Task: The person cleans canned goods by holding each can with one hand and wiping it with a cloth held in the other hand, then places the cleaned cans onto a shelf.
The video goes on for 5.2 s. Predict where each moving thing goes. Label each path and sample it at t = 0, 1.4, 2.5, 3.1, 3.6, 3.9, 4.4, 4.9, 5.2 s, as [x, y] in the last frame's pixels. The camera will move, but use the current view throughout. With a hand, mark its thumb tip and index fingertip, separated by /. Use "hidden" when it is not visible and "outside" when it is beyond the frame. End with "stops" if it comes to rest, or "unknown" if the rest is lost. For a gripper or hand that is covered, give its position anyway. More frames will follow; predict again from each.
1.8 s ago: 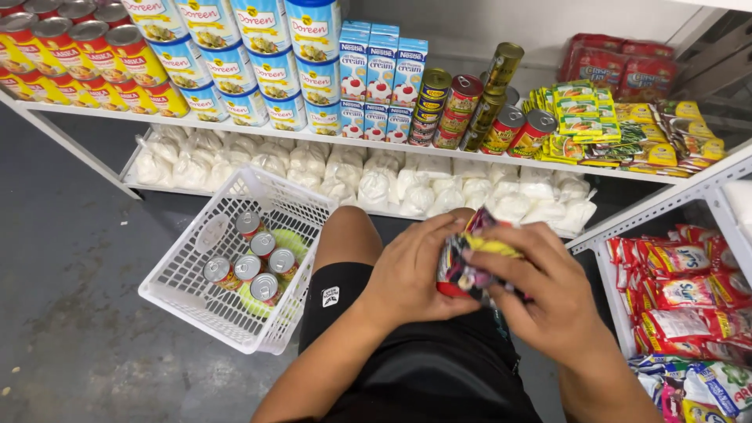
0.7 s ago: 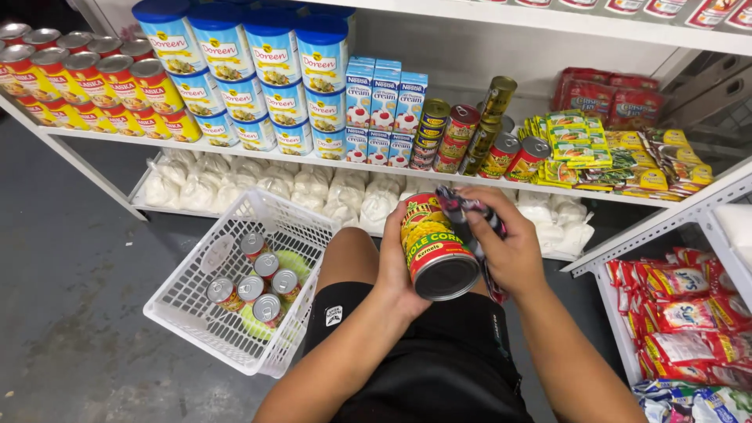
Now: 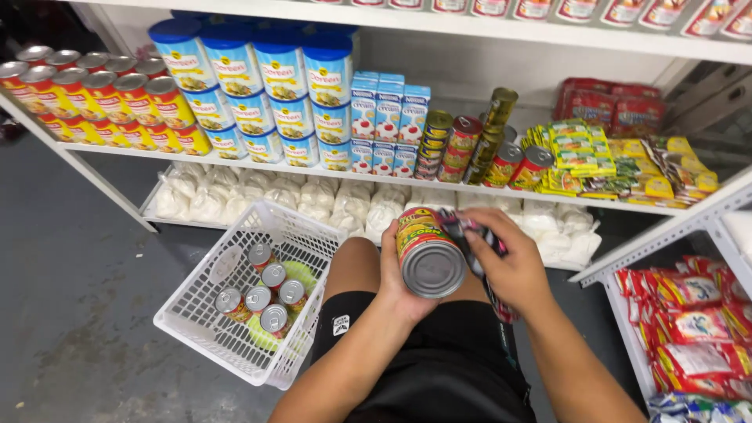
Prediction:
red and yellow whole corn can: [428, 250] [442, 253] [448, 261] [452, 259] [449, 283] [435, 279] [437, 284] [444, 284] [454, 294]
multicolored patterned cloth: [475, 241] [471, 225] [486, 224] [495, 231] [496, 254] [482, 280] [485, 280] [500, 278] [498, 279]
left hand: [393, 219]/[440, 224] [410, 209]/[449, 215] [420, 213]/[454, 216] [421, 223]/[435, 204] [470, 282]/[436, 221] [450, 267]/[414, 220] [458, 280]/[417, 225] [467, 297]/[427, 231] [475, 304]/[431, 232]
right hand: [466, 235]/[463, 216] [465, 224]/[461, 205] [480, 228]/[481, 207] [494, 231]/[495, 211] [497, 246]/[499, 228] [480, 277]/[485, 255] [486, 282]/[491, 263] [500, 295]/[506, 274] [503, 273]/[500, 253]

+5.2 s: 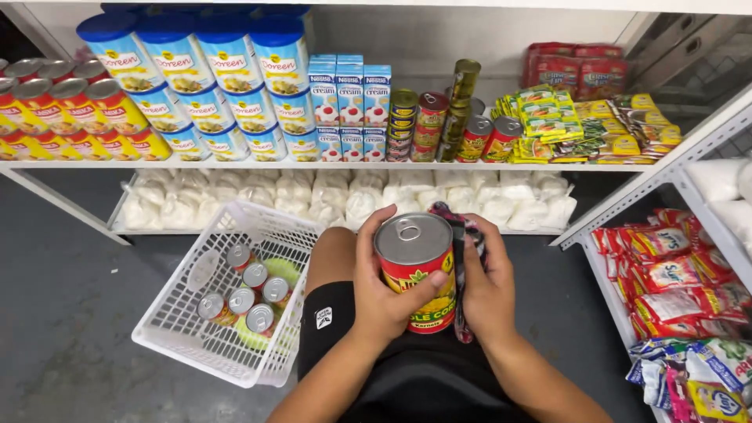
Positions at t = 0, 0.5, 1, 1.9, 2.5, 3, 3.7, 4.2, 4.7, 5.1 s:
red and yellow whole corn can: [419, 270] [414, 264] [420, 264] [430, 267] [428, 272] [401, 259] [386, 252] [391, 260] [409, 270] [394, 260]
multicolored patterned cloth: [464, 249] [463, 249] [470, 250] [450, 218] [465, 328] [455, 323] [457, 290] [456, 291] [469, 307] [464, 295]
left hand: [440, 277]/[391, 210] [434, 267]/[390, 206] [441, 265]/[395, 207] [453, 297]/[410, 212] [464, 313]/[385, 235] [444, 283]/[364, 224] [424, 282]/[350, 218] [425, 290]/[353, 222] [440, 305]/[373, 228] [430, 290]/[360, 223]
right hand: [469, 243]/[464, 223] [463, 242]/[460, 220] [474, 246]/[474, 226] [470, 234]/[457, 217] [449, 244]/[429, 243] [436, 256]/[413, 259] [444, 260]/[416, 253] [443, 259]/[417, 250] [442, 254]/[413, 240] [448, 265]/[416, 263]

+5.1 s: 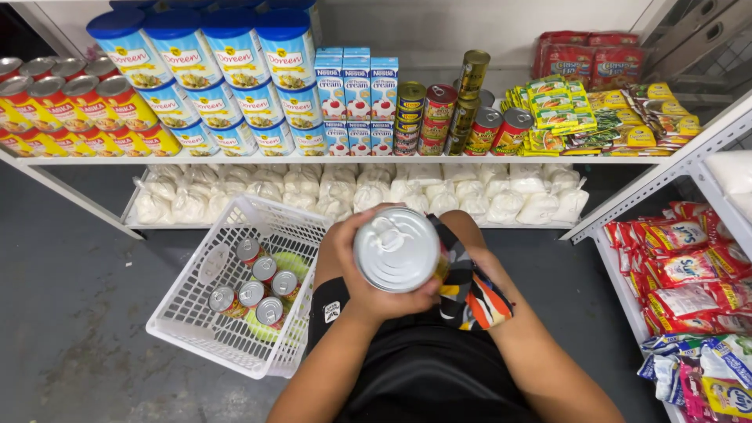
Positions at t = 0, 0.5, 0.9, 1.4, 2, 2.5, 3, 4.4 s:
red and yellow whole corn can: [399, 250] [403, 251] [409, 228] [376, 234] [376, 230] [372, 233] [409, 229] [413, 246]
multicolored patterned cloth: [470, 288] [469, 296] [470, 264] [448, 277] [425, 271] [433, 261] [442, 256] [456, 258]
left hand: [435, 281]/[367, 213] [434, 286]/[371, 207] [432, 243]/[371, 206] [352, 244]/[357, 198] [336, 212]/[394, 201] [336, 219]/[381, 202] [409, 235]/[399, 207] [427, 243]/[403, 208]
right hand: [455, 258]/[422, 256] [454, 228]/[421, 234] [489, 232]/[458, 216] [460, 267]/[460, 241] [420, 296]/[412, 280] [435, 284]/[417, 272] [437, 273]/[432, 254] [456, 265]/[456, 245]

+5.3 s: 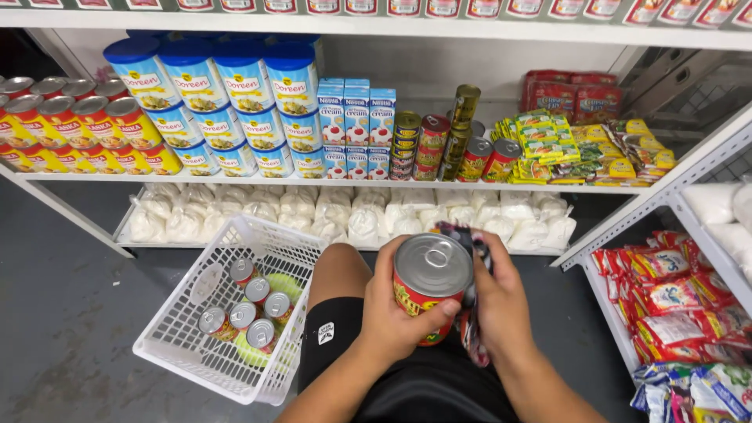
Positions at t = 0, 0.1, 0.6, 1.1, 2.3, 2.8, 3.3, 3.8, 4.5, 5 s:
red and yellow whole corn can: [430, 286] [415, 274] [419, 285] [423, 285] [404, 268] [410, 270] [405, 274] [408, 276] [392, 268] [396, 276]
multicolored patterned cloth: [475, 276] [468, 281] [467, 278] [466, 267] [434, 277] [451, 268] [451, 266] [451, 264] [420, 274] [440, 270]
left hand: [454, 303]/[414, 237] [440, 282]/[397, 228] [430, 280]/[409, 236] [423, 271]/[416, 241] [410, 261]/[399, 239] [417, 262]/[398, 236] [401, 255]/[394, 235] [397, 255]/[401, 231] [390, 248]/[392, 237] [389, 251]/[395, 239]
right hand: [468, 254]/[459, 238] [463, 266]/[459, 250] [471, 273]/[472, 251] [466, 256]/[464, 234] [436, 290]/[435, 270] [453, 280]/[455, 257] [448, 263]/[443, 247] [451, 245]/[447, 229] [427, 279]/[429, 255] [439, 262]/[439, 241]

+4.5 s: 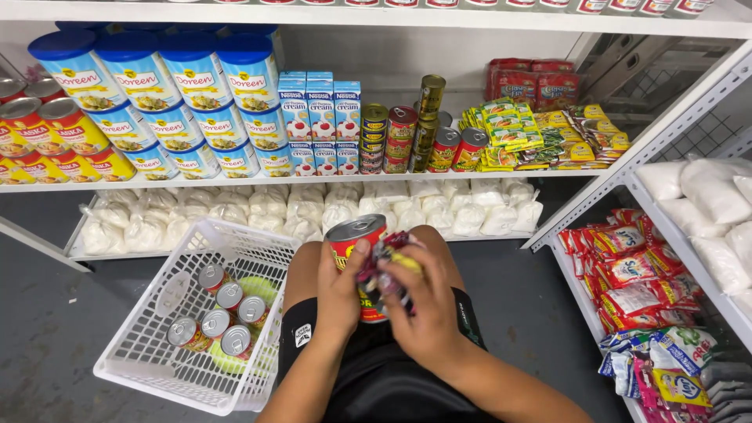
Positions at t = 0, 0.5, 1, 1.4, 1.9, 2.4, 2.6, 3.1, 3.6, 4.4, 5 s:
red and yellow whole corn can: [362, 263] [366, 271] [377, 270] [385, 275] [375, 265] [373, 270] [379, 276] [394, 281] [388, 274] [397, 297] [393, 289]
multicolored patterned cloth: [389, 268] [410, 262] [419, 250] [427, 269] [395, 270] [416, 271] [425, 264] [441, 249] [430, 280] [436, 255] [428, 254]
left hand: [358, 242]/[361, 231] [358, 246]/[364, 233] [376, 250]/[373, 233] [364, 252]/[359, 224] [346, 248]/[351, 224] [392, 266]/[355, 218] [400, 288]/[361, 218] [411, 295]/[376, 217] [399, 292]/[366, 214] [409, 342]/[374, 236] [406, 326]/[355, 229]
right hand: [396, 272]/[397, 248] [408, 254]/[408, 232] [418, 248]/[418, 226] [426, 243]/[422, 219] [395, 284]/[395, 262] [418, 266]/[420, 242] [419, 270]/[424, 248] [435, 266]/[440, 241] [427, 287]/[432, 265] [445, 260]/[439, 235] [431, 253]/[419, 229]

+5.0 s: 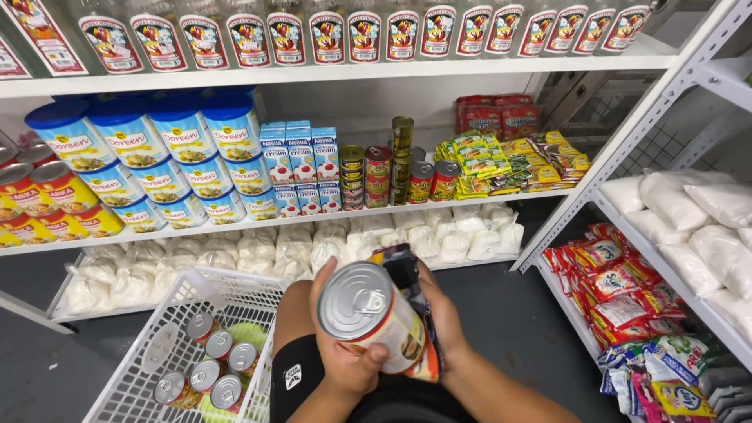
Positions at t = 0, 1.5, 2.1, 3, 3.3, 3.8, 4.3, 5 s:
red and yellow whole corn can: [371, 318] [336, 284] [326, 295] [304, 292] [355, 310] [369, 312] [377, 319] [353, 302]
multicolored patterned cloth: [407, 282] [408, 358] [413, 327] [405, 305] [396, 286] [407, 273] [411, 273] [399, 294]
left hand: [385, 352]/[333, 265] [364, 297]/[291, 254] [331, 312]/[275, 259] [311, 293]/[250, 272] [366, 318]/[320, 263] [367, 319]/[340, 253] [368, 314]/[350, 258] [359, 292]/[330, 249]
right hand: [408, 281]/[396, 259] [385, 320]/[369, 311] [394, 304]/[380, 288] [391, 314]/[377, 297] [390, 294]/[385, 272] [402, 276]/[396, 255] [411, 275]/[406, 256] [402, 289]/[400, 267]

